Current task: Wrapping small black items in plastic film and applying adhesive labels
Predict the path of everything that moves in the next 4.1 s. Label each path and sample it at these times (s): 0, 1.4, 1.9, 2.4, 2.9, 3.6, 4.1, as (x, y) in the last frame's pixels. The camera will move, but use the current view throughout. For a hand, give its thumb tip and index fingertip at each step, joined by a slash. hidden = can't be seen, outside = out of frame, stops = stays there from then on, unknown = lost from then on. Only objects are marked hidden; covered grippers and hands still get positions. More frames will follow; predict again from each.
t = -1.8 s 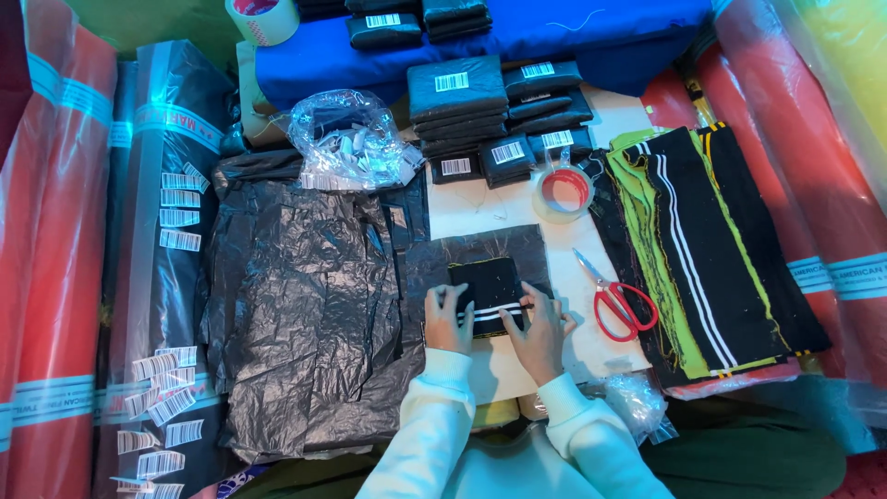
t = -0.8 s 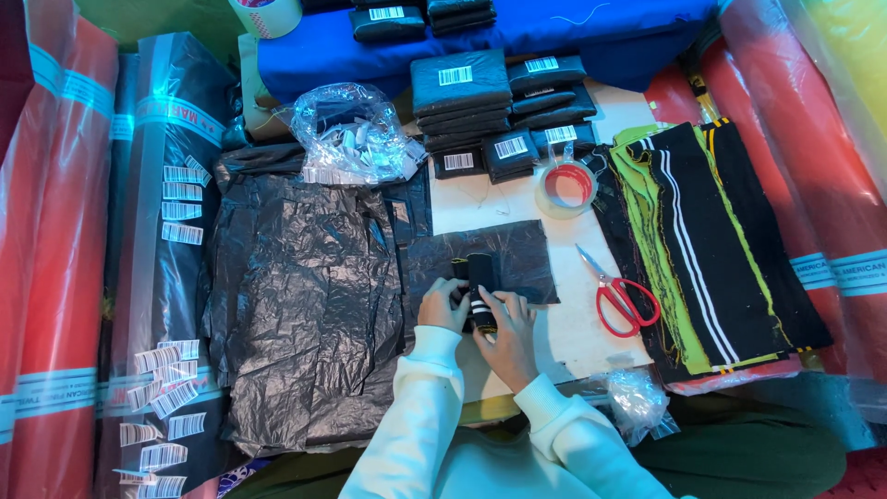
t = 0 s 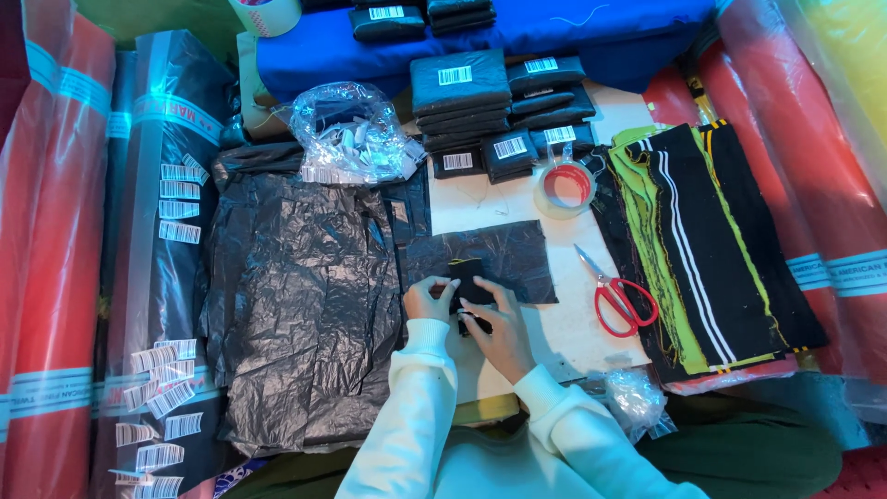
folded black fabric with white stripes: (470, 288) (476, 266) (480, 265) (472, 267) stops
left hand: (457, 284)/(451, 284) (464, 283)/(462, 254) (465, 279)/(462, 273) (472, 290)/(461, 295) (474, 292)/(464, 299) (472, 315)/(461, 297) (466, 306)/(453, 298)
right hand: (466, 314)/(461, 300) (490, 276)/(490, 250) (494, 261)/(504, 249) (492, 270)/(490, 273) (489, 301)/(490, 279) (495, 300)/(495, 281) (499, 307)/(506, 288)

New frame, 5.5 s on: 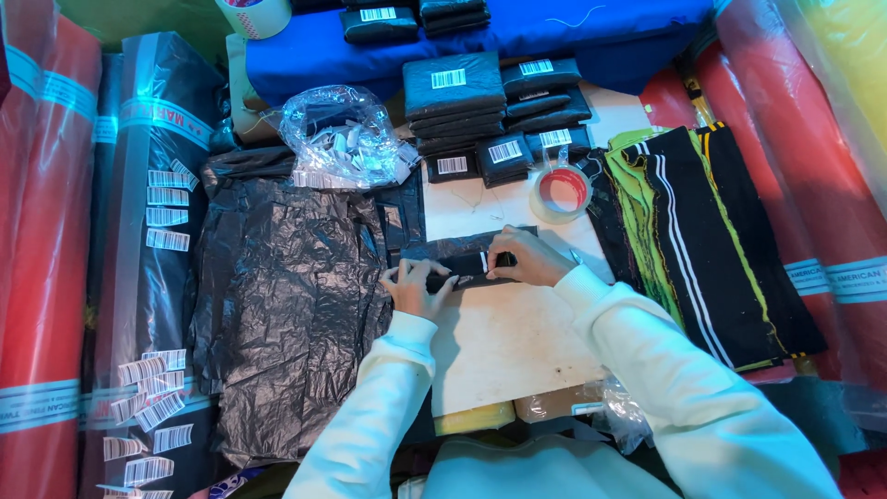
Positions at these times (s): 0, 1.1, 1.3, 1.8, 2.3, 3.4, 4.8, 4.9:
folded black fabric with white stripes: (467, 265) (468, 261) (468, 262) (469, 266) (468, 274) (479, 278) (673, 261) (696, 256)
small black plastic sheet: (468, 259) (464, 261) (464, 262) (466, 269) (470, 278) stops
left hand: (447, 276)/(443, 277) (492, 309)/(485, 274) (490, 310)/(485, 275) (487, 315)/(487, 278) (478, 334)/(468, 323) (332, 313)/(282, 305) (515, 332)/(492, 291) (516, 332)/(492, 291)
right hand: (490, 274)/(494, 272) (480, 241)/(480, 218) (483, 245)/(486, 241) (490, 270)/(489, 268) (483, 278)/(470, 278) (467, 284)/(507, 242) (649, 253)/(698, 234) (676, 244)/(735, 229)

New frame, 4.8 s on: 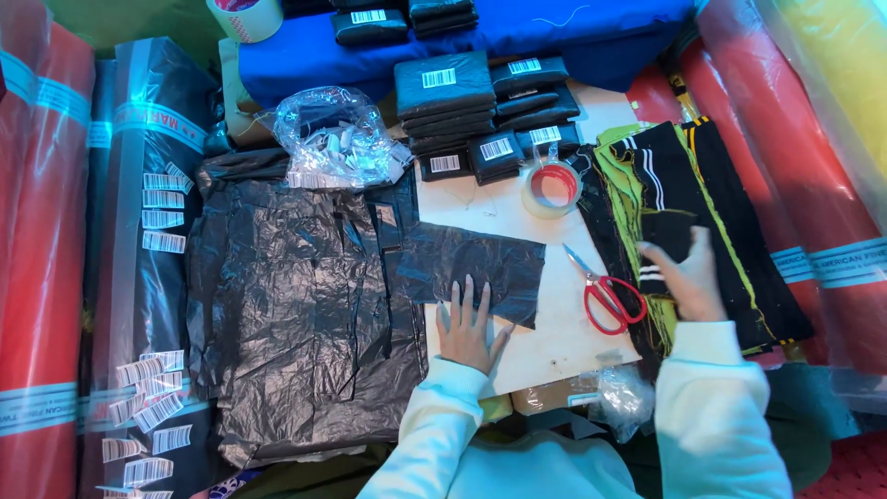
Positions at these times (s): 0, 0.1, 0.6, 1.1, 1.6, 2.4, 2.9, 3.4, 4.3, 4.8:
folded black fabric with white stripes: (664, 251) (686, 246) (693, 244) (693, 240) stops
small black plastic sheet: (471, 272) (472, 271) (484, 279) (479, 289) (385, 259) (404, 255) stops
small black plastic sheet: hidden hidden hidden hidden (261, 390) (215, 289) (498, 279) stops
bunch of crinkled black plastic sheets: (288, 288) (288, 288) (288, 288) (288, 288) (288, 288) (288, 288) (288, 288) (288, 288) (266, 269) (283, 279)
left hand: (511, 324)/(487, 285) (512, 325)/(487, 285) (489, 322)/(492, 309) (459, 319)/(466, 314) (343, 322)/(312, 295) (196, 305)/(198, 296) (522, 337)/(521, 294) (329, 281)/(322, 255) (199, 289)/(207, 274) (349, 261)/(309, 241)
right hand: (640, 244)/(688, 225) (666, 235)/(723, 219) (716, 230)/(743, 224) (695, 233)/(727, 237) (695, 232)/(726, 238) stops

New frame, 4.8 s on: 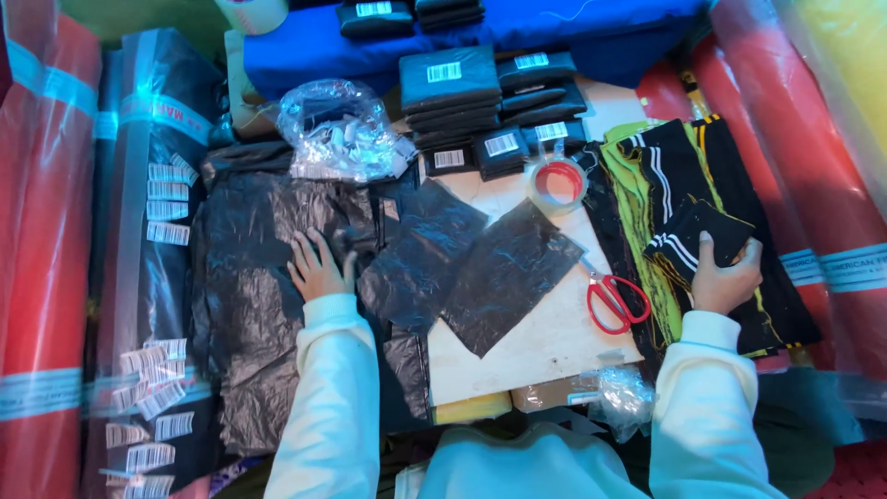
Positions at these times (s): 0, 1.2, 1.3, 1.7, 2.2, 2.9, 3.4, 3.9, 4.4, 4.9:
small black plastic sheet: (420, 255) (420, 255) (420, 255) (365, 273) (315, 284) (297, 285) (301, 297) hidden hidden hidden
bunch of crinkled black plastic sheets: (287, 270) (288, 265) (287, 266) (289, 258) (274, 265) (229, 268) (226, 278) (345, 265) (247, 265) (281, 259)
left hand: (354, 254)/(314, 232) (376, 241)/(327, 226) (364, 246)/(330, 229) (299, 258)/(293, 262) (261, 281)/(260, 276) (200, 261)/(210, 264) (197, 267)/(209, 273) (335, 258)/(322, 268) (248, 275)/(237, 278) (284, 261)/(267, 273)
right hand: (704, 233)/(732, 245) (704, 233)/(735, 244) (699, 237)/(731, 238) (510, 254)/(521, 234) (351, 334)/(364, 328) (375, 334)/(373, 303) (369, 311)/(380, 310) (354, 303)/(350, 282) (367, 292)/(360, 284) (320, 323)/(318, 301)

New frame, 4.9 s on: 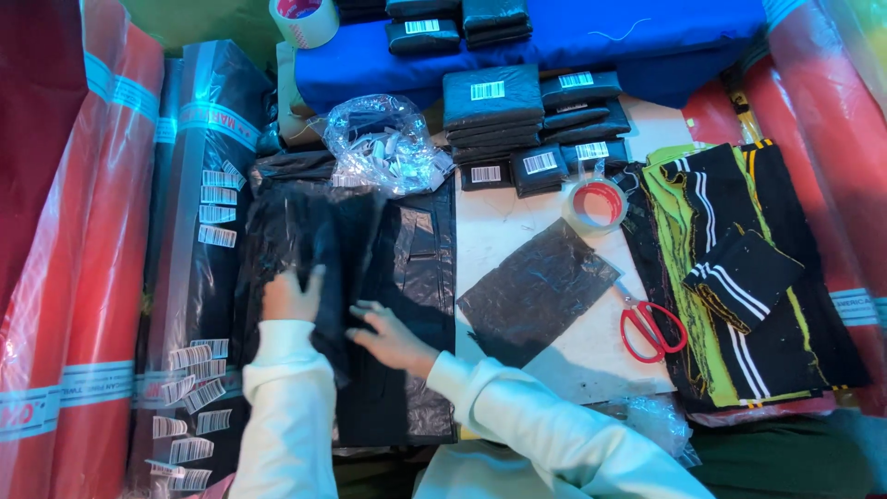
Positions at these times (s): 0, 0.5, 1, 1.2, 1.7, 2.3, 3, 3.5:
bunch of crinkled black plastic sheets: (316, 269) (273, 256) (297, 262) (288, 265) (281, 262) (299, 272) (320, 283) (320, 283)
left hand: (319, 270)/(301, 280) (277, 282)/(262, 271) (345, 293)/(327, 289) (322, 297)/(307, 280) (303, 296)/(289, 275) (339, 300)/(323, 285) (480, 330)/(458, 295) (513, 357)/(507, 320)
right hand: (350, 334)/(349, 311) (374, 310)/(371, 297) (353, 296)/(345, 285) (375, 294)/(383, 277) (351, 305)/(353, 296) (347, 303)/(337, 288) (507, 344)/(497, 319) (624, 323)/(627, 304)

